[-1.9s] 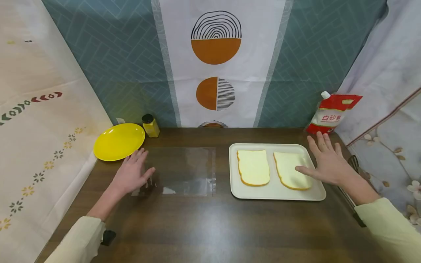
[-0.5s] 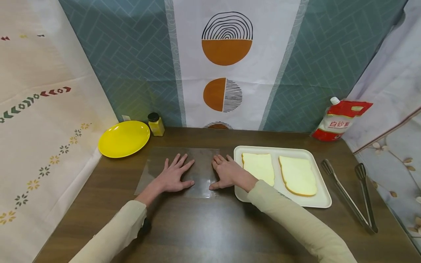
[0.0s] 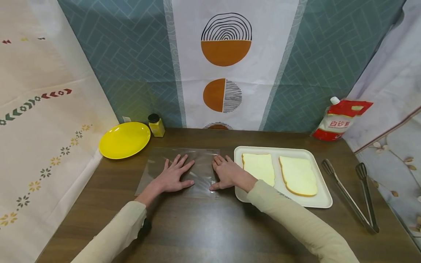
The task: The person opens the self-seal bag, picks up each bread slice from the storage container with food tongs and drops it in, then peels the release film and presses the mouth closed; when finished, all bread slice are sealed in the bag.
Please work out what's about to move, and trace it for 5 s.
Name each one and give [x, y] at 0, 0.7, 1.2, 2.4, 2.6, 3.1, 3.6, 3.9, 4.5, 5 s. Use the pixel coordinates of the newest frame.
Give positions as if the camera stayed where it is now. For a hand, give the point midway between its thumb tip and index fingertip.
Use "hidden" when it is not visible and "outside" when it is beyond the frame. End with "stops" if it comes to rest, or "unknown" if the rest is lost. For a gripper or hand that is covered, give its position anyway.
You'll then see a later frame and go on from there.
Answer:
left hand: [191, 172] [191, 170] [191, 168] [185, 164] stops

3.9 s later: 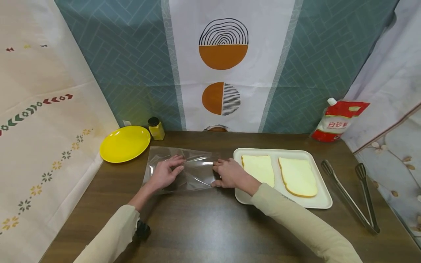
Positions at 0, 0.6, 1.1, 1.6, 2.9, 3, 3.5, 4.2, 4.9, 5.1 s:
metal food tongs: [356, 196] [356, 196] [356, 196] [356, 196] [349, 199] [345, 201] [327, 210] [316, 212] [313, 210] [312, 209]
right hand: [210, 177] [268, 163] [352, 182] [354, 192] [347, 193] [343, 193] [327, 203] [314, 208] [307, 206] [307, 206]

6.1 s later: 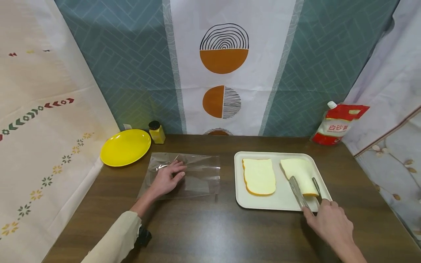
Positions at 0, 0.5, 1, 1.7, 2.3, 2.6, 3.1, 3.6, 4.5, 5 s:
metal food tongs: [316, 212] [320, 207] [310, 202] [278, 191] [261, 184] [253, 181] [240, 178] [230, 176] [223, 175] [220, 173]
white bread slice: [299, 176] [295, 171] [271, 171] [237, 175] [222, 177] [215, 176] [203, 176] [195, 175] [191, 175] [189, 174]
right hand: [313, 211] [317, 202] [301, 196] [268, 187] [252, 183] [245, 181] [231, 178] [221, 175] [215, 174] [212, 172]

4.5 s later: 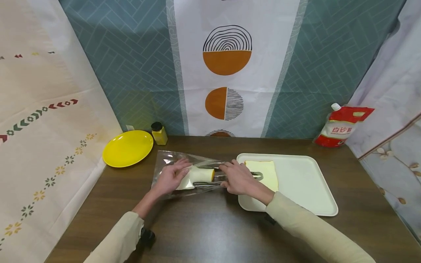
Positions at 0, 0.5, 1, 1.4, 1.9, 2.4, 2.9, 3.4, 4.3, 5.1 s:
metal food tongs: [226, 177] [222, 175] [222, 174] [220, 173] [219, 174] [217, 174] [217, 174] [214, 174] [215, 173] [224, 171]
right hand: [217, 176] [214, 174] [214, 174] [213, 173] [211, 174] [209, 174] [209, 173] [207, 174] [210, 174] [217, 171]

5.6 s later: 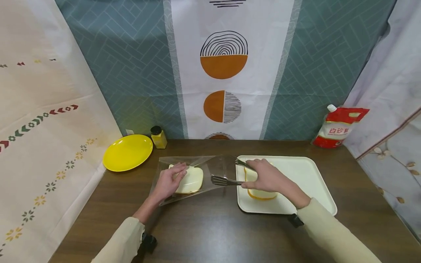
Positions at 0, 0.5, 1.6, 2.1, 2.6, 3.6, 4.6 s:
metal food tongs: [249, 178] [278, 193] [272, 215] [269, 215] [270, 214] [276, 211] [283, 197]
white bread slice: [261, 181] [261, 181] [261, 181] [261, 181] [261, 181] [260, 174] [240, 176]
right hand: [243, 175] [270, 186] [270, 212] [265, 211] [265, 212] [274, 211] [276, 195]

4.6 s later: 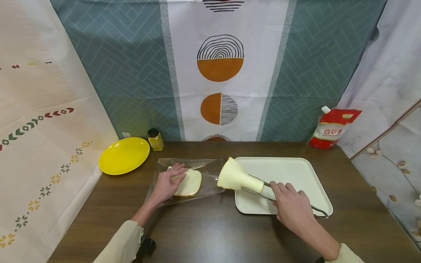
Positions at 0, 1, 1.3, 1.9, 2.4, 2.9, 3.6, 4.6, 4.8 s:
metal food tongs: [280, 197] [259, 182] [251, 181] [239, 179] [230, 178] [223, 178] [218, 179] [212, 179] [212, 179]
white bread slice: [237, 178] [219, 180] [211, 179] [199, 178] [192, 177] [188, 178] [185, 177] [182, 175] [182, 175]
right hand: [273, 195] [252, 183] [244, 181] [230, 178] [221, 178] [215, 178] [209, 177] [205, 177] [205, 176]

